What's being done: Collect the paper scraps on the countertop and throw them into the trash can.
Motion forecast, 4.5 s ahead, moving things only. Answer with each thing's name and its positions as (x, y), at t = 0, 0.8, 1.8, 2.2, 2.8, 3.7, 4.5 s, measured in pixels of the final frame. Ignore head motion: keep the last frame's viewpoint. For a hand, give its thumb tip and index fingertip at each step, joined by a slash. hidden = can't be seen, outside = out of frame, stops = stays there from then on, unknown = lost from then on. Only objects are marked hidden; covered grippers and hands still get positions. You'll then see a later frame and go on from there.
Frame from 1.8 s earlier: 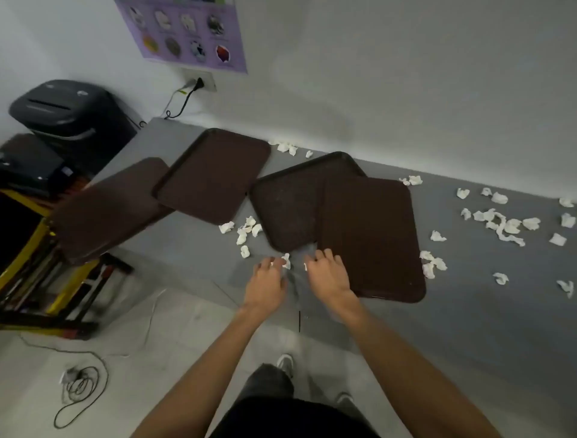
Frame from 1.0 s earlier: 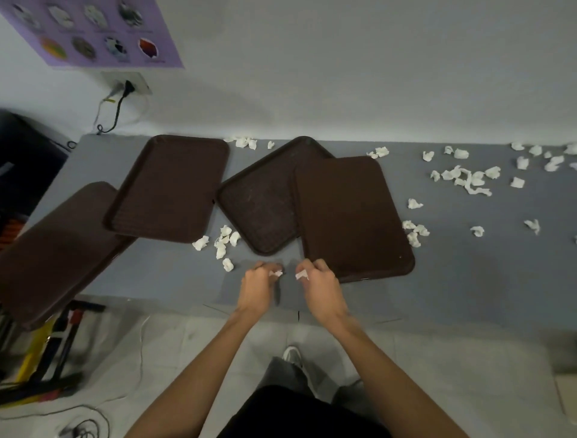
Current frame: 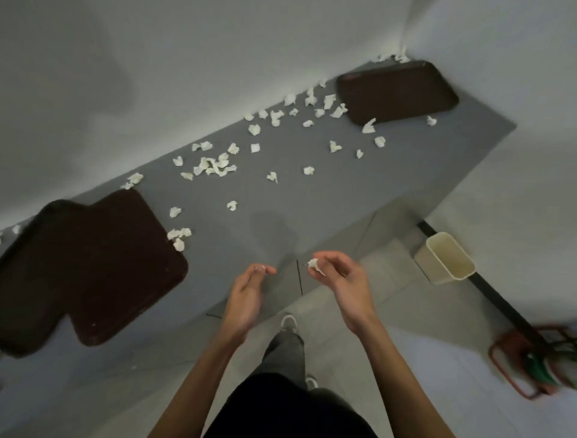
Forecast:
crumpled white paper scrap: (261, 268) (472, 202) (455, 241) hidden hidden hidden hidden
crumpled white paper scrap: (315, 265) (513, 219) (470, 259) hidden hidden hidden hidden
left hand: (259, 269)/(275, 274) (471, 205)/(464, 204) (452, 242)/(454, 242) (453, 245)/(447, 242) (444, 227)/(440, 222) (298, 311)/(284, 298) (16, 415)/(18, 404)
right hand: (319, 263)/(316, 261) (511, 222)/(510, 219) (471, 259)/(469, 258) (467, 261)/(468, 256) (495, 238)/(491, 233) (333, 262)/(327, 256) (68, 344)/(61, 341)

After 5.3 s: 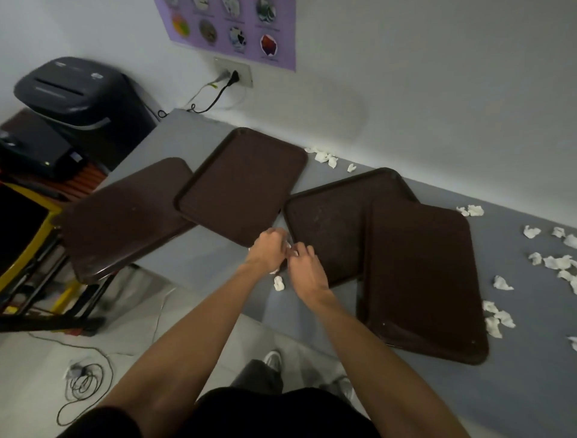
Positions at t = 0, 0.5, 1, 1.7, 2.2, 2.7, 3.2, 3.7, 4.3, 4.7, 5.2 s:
crumpled white paper scrap: (286, 245) (285, 243) (289, 247) (472, 415) outside outside outside outside outside hidden hidden
crumpled white paper scrap: hidden hidden (296, 293) outside outside outside outside outside hidden hidden hidden
left hand: (283, 246)/(286, 242) (282, 241)/(283, 242) (285, 246)/(282, 245) (470, 415)/(483, 415) outside outside outside outside outside outside outside
right hand: (294, 263)/(289, 257) (296, 295)/(295, 285) (303, 296)/(298, 286) outside outside outside outside outside outside outside outside

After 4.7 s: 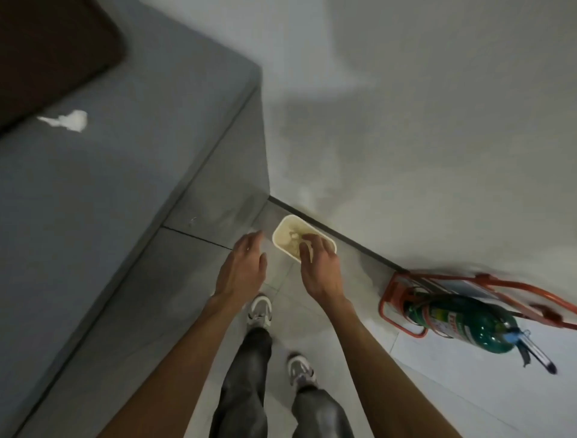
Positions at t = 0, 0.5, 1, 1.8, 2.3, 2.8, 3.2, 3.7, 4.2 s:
left hand: (262, 255)/(257, 232) outside unknown
right hand: (304, 244)/(303, 240) outside/(107, 433) unknown

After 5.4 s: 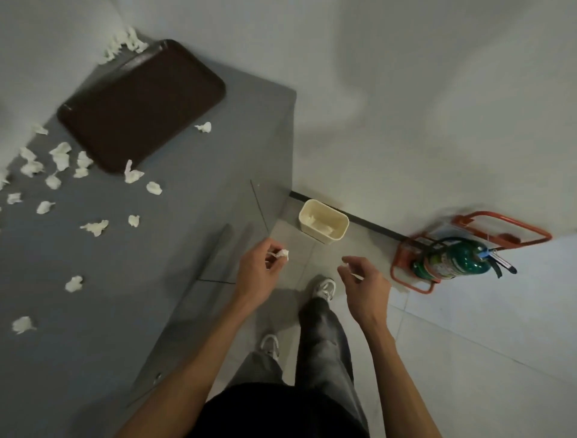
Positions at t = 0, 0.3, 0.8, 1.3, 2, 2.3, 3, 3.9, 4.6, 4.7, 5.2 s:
crumpled white paper scrap: (282, 255) (306, 221) (318, 219) (309, 216) hidden hidden hidden hidden hidden hidden hidden
crumpled white paper scrap: (350, 270) (357, 233) (345, 222) hidden hidden hidden hidden hidden hidden hidden hidden
left hand: (286, 259)/(283, 253) (313, 217)/(311, 213) (321, 214)/(321, 215) (313, 212)/(311, 209) (273, 222)/(263, 212) (180, 322)/(160, 310) outside outside outside outside outside
right hand: (341, 267)/(343, 260) (352, 231)/(352, 227) (343, 222)/(344, 221) (343, 213)/(342, 211) (302, 202)/(297, 195) (210, 264)/(202, 255) outside outside outside outside outside

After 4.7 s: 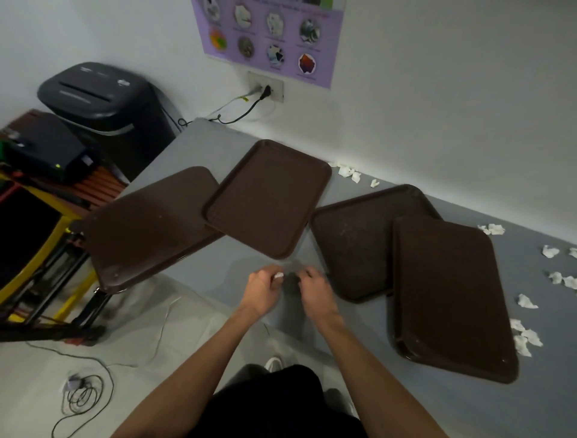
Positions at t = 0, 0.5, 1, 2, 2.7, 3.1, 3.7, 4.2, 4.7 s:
crumpled white paper scrap: (279, 275) (301, 283) (435, 357) outside outside outside hidden hidden hidden
crumpled white paper scrap: (319, 290) (324, 302) (502, 398) outside outside outside hidden hidden hidden
left hand: (278, 278)/(283, 273) (303, 287)/(306, 283) (446, 371)/(452, 364) outside outside outside outside outside outside
right hand: (304, 286)/(300, 277) (326, 302)/(326, 299) (502, 399)/(500, 393) outside outside outside outside outside outside

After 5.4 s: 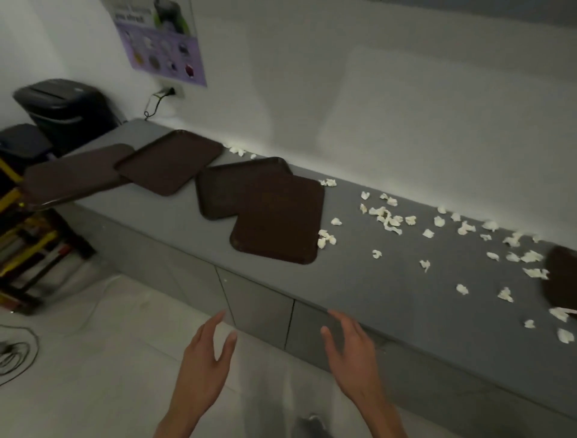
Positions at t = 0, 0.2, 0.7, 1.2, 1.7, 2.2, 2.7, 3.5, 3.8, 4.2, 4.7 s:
crumpled white paper scraps: (238, 151) (238, 151) (238, 151) (238, 151) (238, 151) (245, 150) (237, 154) (285, 236) (358, 312) (515, 421) outside
crumpled white paper scrap: (253, 155) (253, 155) (253, 155) (253, 155) (250, 154) (247, 152) (247, 152) (312, 282) (395, 387) outside outside
left hand: (232, 334)/(223, 312) (204, 301)/(199, 284) (177, 206)/(177, 199) (203, 162)/(206, 159) (217, 150)/(221, 148) (231, 153)/(242, 148) (233, 151)/(236, 150) (282, 237)/(290, 228) (360, 319)/(368, 310) (529, 433)/(536, 426) outside
right hand: (326, 328)/(330, 314) (293, 293)/(299, 281) (237, 206)/(241, 200) (234, 165)/(239, 158) (236, 150)/(242, 146) (247, 152)/(248, 149) (243, 148)/(245, 145) (307, 277)/(307, 275) (394, 382)/(398, 384) outside outside

